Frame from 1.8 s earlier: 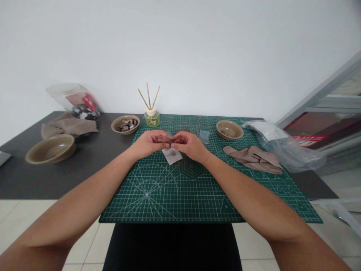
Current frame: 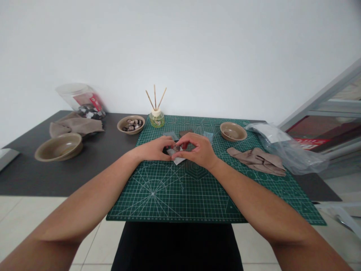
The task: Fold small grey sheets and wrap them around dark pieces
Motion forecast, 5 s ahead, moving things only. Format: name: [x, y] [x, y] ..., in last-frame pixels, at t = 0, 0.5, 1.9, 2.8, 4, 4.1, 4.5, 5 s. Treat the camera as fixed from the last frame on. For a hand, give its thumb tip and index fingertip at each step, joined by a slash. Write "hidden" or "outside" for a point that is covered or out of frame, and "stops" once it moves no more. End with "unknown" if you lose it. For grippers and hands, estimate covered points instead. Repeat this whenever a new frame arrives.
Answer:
right hand: [171, 157]/[177, 149] [171, 154]/[171, 147] [179, 151]/[180, 150] [175, 154]/[178, 153] [175, 154]/[177, 150] [175, 155]/[179, 152] [176, 151]/[177, 148] [179, 151]/[179, 149]

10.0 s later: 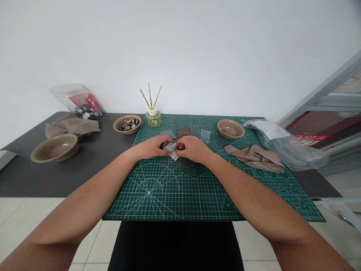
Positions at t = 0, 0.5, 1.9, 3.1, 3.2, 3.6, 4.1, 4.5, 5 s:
small clear plastic pouch: [170, 147] [170, 147] [157, 131] hidden hidden hidden hidden hidden hidden
small pale grey sheet: [175, 154] [176, 154] [157, 131] hidden hidden hidden hidden hidden hidden
left hand: [172, 154]/[174, 145] [173, 155]/[173, 146] [153, 135]/[154, 133] [167, 139]/[165, 131] [168, 138]/[165, 131] [170, 137]/[171, 135] [170, 141]/[169, 137] [169, 142]/[166, 139] [168, 141]/[171, 138]
right hand: [176, 152]/[176, 151] [174, 145]/[174, 142] [179, 135]/[180, 134] [177, 137]/[178, 135] [177, 138]/[178, 136] [174, 142]/[174, 140] [170, 142]/[170, 138] [174, 138]/[172, 135] [158, 101]/[163, 96]

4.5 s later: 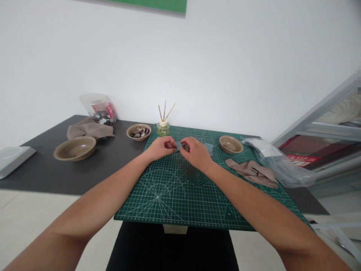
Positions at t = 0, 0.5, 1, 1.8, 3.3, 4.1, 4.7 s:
pair of wooden chopsticks: [168, 111] [168, 111] [167, 110] [169, 113] [192, 136] [194, 139] [194, 140]
right hand: [182, 148]/[180, 145] [170, 115]/[174, 111] [161, 110]/[165, 109] [167, 113]/[166, 115] [198, 128]/[200, 133] [199, 133]/[200, 137] [198, 132]/[202, 137]

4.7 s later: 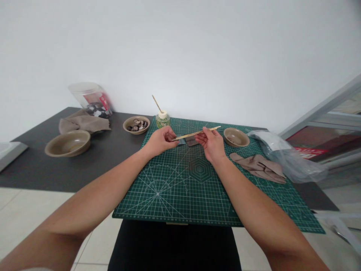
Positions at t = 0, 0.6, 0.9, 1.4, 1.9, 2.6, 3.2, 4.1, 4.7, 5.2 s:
pair of wooden chopsticks: [196, 133] [196, 133] [197, 133] [196, 128] [189, 104] [173, 98] [164, 100] [165, 103] stops
left hand: [180, 143]/[173, 139] [180, 145]/[173, 139] [180, 145]/[174, 140] [179, 144]/[172, 139] [179, 145]/[174, 141] [179, 149]/[176, 144] [178, 149]/[176, 145] [179, 149]/[177, 144] [180, 148]/[178, 143] [181, 152]/[180, 145]
right hand: [201, 124]/[205, 130] [201, 125]/[203, 131] [202, 126]/[205, 131] [204, 120]/[206, 126] [194, 96]/[196, 100] [171, 95]/[174, 98] [162, 101]/[163, 102] [169, 115]/[170, 111] [185, 149]/[183, 139] [181, 152]/[182, 146]

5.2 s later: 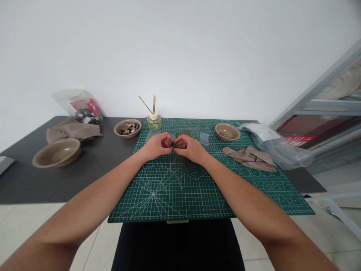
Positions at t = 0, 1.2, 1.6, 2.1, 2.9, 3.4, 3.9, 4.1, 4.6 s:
left hand: [174, 151]/[173, 145] [138, 126]/[142, 125] [136, 128]/[142, 128] [135, 129]/[138, 127] [133, 125]/[137, 122] [161, 134]/[160, 128] [163, 141]/[163, 137] [161, 137]/[166, 138] [162, 139]/[161, 136]
right hand: [174, 151]/[174, 145] [221, 125]/[224, 126] [219, 130]/[222, 131] [219, 132]/[220, 133] [222, 119]/[227, 112] [186, 135]/[183, 133] [175, 148]/[171, 141] [174, 147]/[172, 137] [173, 147]/[172, 137]

